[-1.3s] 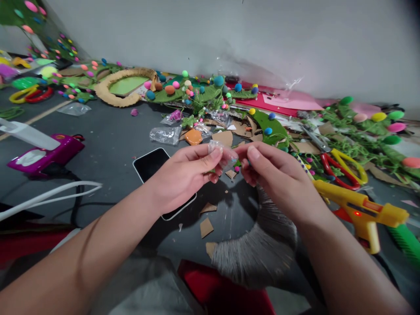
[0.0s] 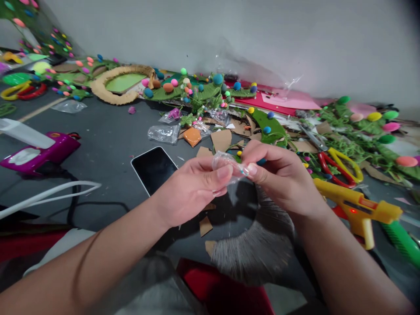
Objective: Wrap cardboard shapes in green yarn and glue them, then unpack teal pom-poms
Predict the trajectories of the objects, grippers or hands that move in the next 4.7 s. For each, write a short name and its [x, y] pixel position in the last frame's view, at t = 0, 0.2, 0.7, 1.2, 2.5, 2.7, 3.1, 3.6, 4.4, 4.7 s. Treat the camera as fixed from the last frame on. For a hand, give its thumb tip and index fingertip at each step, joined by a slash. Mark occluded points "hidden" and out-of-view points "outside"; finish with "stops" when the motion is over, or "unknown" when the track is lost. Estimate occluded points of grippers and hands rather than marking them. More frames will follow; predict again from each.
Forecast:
small clear plastic bag: [229, 166] [233, 166] [234, 162] [224, 156] [225, 161] [226, 169] [238, 159] [240, 164] [237, 165] [251, 164]
teal pom-pom: [261, 161] [265, 160] [256, 155] [247, 151] [266, 153] [265, 155] [264, 157] [262, 160] hidden hidden
left hand: [234, 169]/[240, 173] [237, 176]/[246, 174] [237, 169]/[245, 166] [238, 161]/[245, 152] [221, 152]/[231, 164] [219, 155]/[231, 170] [201, 131]/[235, 146] [231, 160]/[238, 155] [235, 189]/[246, 193] [237, 174]/[241, 164]
right hand: [245, 171]/[246, 172] [246, 169]/[248, 172] [249, 160]/[245, 157] [253, 151]/[239, 131] [266, 142]/[260, 140] [239, 163]/[225, 162] [245, 163]/[247, 162] [240, 161]/[250, 166] [243, 164]/[252, 173] [237, 159]/[254, 173]

